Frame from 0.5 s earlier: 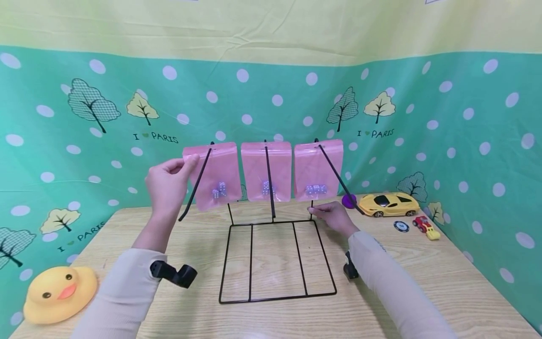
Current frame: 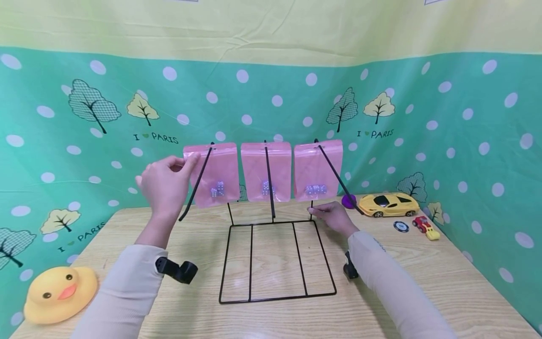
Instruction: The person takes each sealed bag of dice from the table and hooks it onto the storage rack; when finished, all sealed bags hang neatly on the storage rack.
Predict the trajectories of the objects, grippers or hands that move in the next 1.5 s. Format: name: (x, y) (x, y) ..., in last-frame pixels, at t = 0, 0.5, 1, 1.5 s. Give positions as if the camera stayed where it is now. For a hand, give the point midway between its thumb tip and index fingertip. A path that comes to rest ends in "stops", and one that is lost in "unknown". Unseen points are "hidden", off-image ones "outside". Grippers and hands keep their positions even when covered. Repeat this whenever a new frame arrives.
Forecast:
left hand: (188, 158) (186, 161) (185, 167) (177, 170)
right hand: (308, 211) (307, 211) (311, 212) (325, 210)

